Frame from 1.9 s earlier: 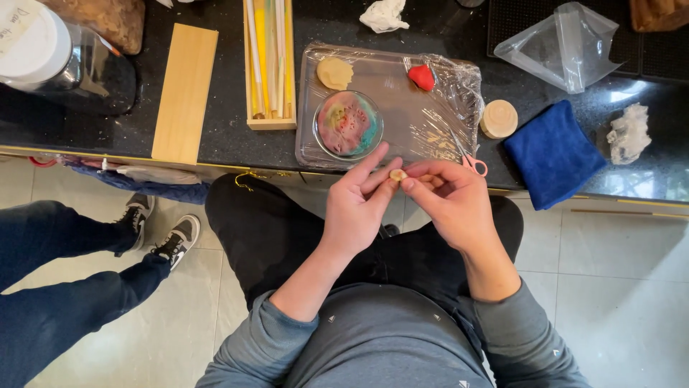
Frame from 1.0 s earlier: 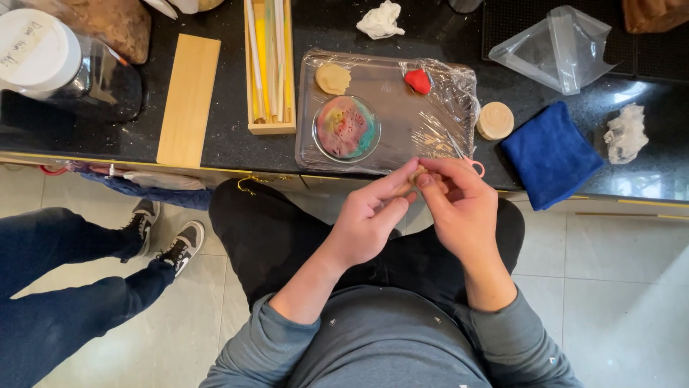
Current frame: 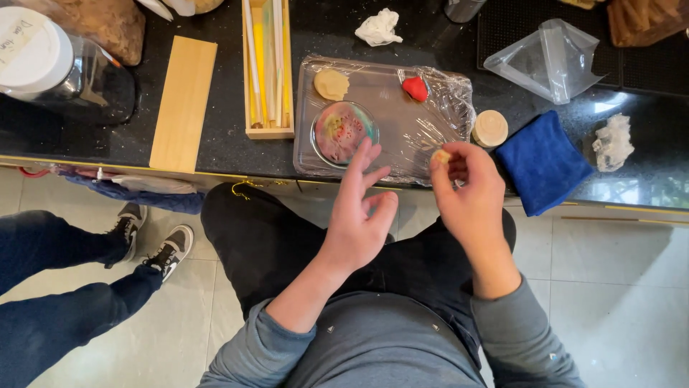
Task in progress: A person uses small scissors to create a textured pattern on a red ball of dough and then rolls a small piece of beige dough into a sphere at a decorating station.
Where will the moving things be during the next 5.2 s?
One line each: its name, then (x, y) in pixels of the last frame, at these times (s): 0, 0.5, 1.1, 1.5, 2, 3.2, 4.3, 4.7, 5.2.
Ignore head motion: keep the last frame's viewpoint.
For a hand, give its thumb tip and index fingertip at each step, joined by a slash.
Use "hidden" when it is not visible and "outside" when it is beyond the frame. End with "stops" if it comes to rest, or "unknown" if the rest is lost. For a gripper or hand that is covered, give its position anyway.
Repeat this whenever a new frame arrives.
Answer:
small beige dough ball: (440, 158) (429, 123) (417, 138) (386, 145) (381, 108) (429, 136) (425, 171) (416, 163) (420, 179)
left hand: (390, 198)/(364, 140) (361, 190)/(349, 152) (354, 186)/(352, 160) (356, 186)/(356, 163) (352, 187)/(352, 166) (374, 193)/(378, 175) (417, 179)/(416, 152) (420, 169)/(413, 148) (411, 177)/(423, 162)
right hand: (436, 163)/(451, 143) (441, 115)/(435, 106) (420, 112)/(418, 110) (393, 149)/(389, 138) (392, 112)/(382, 97) (430, 146)/(425, 140) (426, 171)/(430, 153) (439, 164)/(424, 149) (422, 173)/(423, 161)

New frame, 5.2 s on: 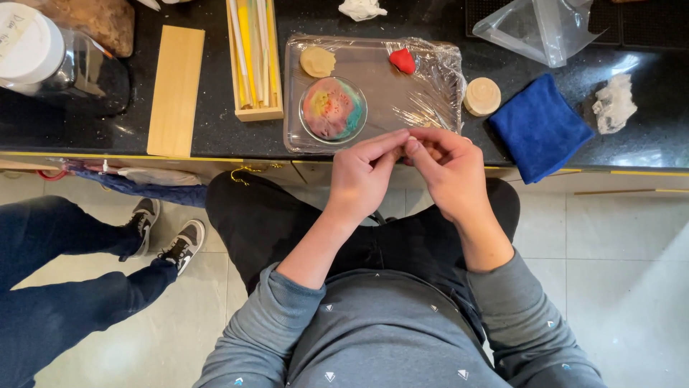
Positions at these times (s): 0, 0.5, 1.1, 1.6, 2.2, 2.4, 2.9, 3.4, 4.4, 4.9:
left hand: (399, 148)/(409, 131) (397, 146)/(394, 124) (401, 152)/(403, 125) (408, 149)/(402, 134) (404, 164)/(407, 134) (407, 149)/(404, 129) (403, 153)/(408, 131) (395, 153)/(408, 138) (324, 144)/(361, 109) (287, 157)/(340, 113)
right hand: (408, 142)/(409, 130) (417, 152)/(408, 134) (419, 142)/(416, 131) (429, 156)/(432, 116) (416, 144)/(423, 130) (420, 145)/(414, 128) (410, 149)/(409, 129) (394, 172)/(390, 135) (274, 254)/(250, 173) (299, 268)/(293, 184)

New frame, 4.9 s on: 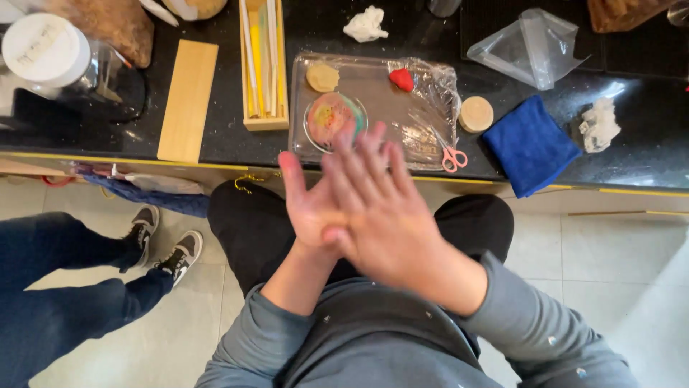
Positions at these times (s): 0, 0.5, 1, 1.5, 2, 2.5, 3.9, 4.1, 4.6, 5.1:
small beige dough ball: hidden hidden hidden hidden hidden hidden (386, 195) (414, 177) (391, 169) (395, 172)
left hand: (296, 158)/(348, 120) (369, 185)/(383, 140) (345, 164)/(395, 127) (306, 144)/(351, 112) (341, 148)/(391, 121) (343, 152)/(394, 126) (336, 147)/(387, 123) (377, 157)/(399, 143) (383, 167)/(391, 148) (397, 174)/(389, 152)
right hand: (304, 262)/(302, 182) (309, 246)/(302, 165) (345, 190)/(350, 113) (314, 249)/(313, 172) (358, 191)/(343, 122) (365, 189)/(375, 129) (377, 203)/(380, 175) (402, 187)/(426, 158) (458, 157)/(459, 149) (392, 173)/(391, 152)

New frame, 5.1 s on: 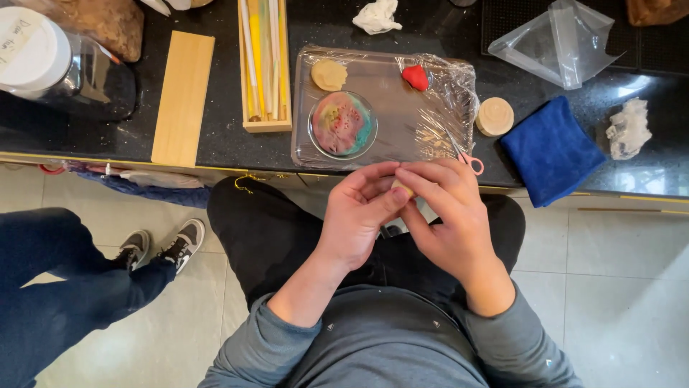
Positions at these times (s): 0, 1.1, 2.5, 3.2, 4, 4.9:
small beige dough ball: (402, 189) (386, 236) (375, 229) (406, 202) (417, 200) (361, 203)
left hand: (403, 189)/(395, 163) (338, 176)/(391, 132) (310, 164)/(379, 129) (370, 170)/(405, 160) (387, 177)/(420, 180) (350, 180)/(368, 152)
right hand: (399, 191)/(399, 172) (413, 256)/(401, 131) (379, 245)/(376, 213) (407, 211)/(414, 180) (407, 211)/(420, 183) (461, 167)/(473, 164)

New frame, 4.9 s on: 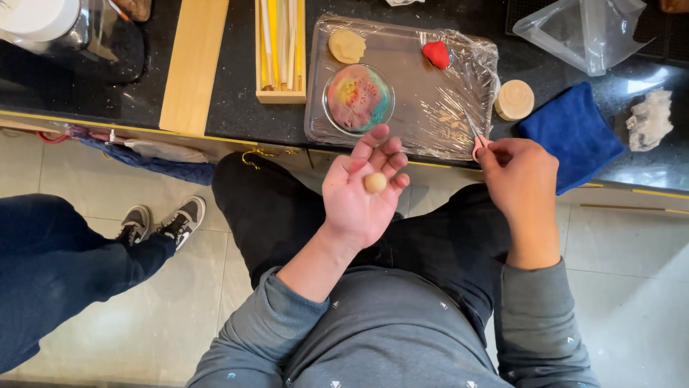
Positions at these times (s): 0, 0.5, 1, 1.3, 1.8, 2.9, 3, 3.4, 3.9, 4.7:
small beige dough ball: (375, 182) (379, 183) (381, 186) (380, 185) (384, 188) stops
small pink-handled scissors: (477, 137) (483, 148) (431, 221) (414, 232) (420, 230) (419, 231) (418, 230) (419, 228) (429, 231) (432, 234)
left hand: (365, 158)/(385, 130) (371, 164)/(384, 129) (362, 144)/(391, 126) (359, 139)/(385, 132) (363, 141)/(391, 139) (375, 140)/(400, 146) (375, 141)/(399, 147) (369, 139)/(394, 146) (367, 138)/(394, 140) (390, 147)/(412, 135)
right hand: (475, 153)/(487, 150) (478, 153)/(484, 166) (432, 239)/(433, 243) (418, 254)/(435, 259) (425, 253)/(446, 265) (424, 255)/(445, 264) (425, 252)/(442, 264) (427, 252)/(444, 262) (440, 258)/(456, 266) (444, 260)/(463, 269)

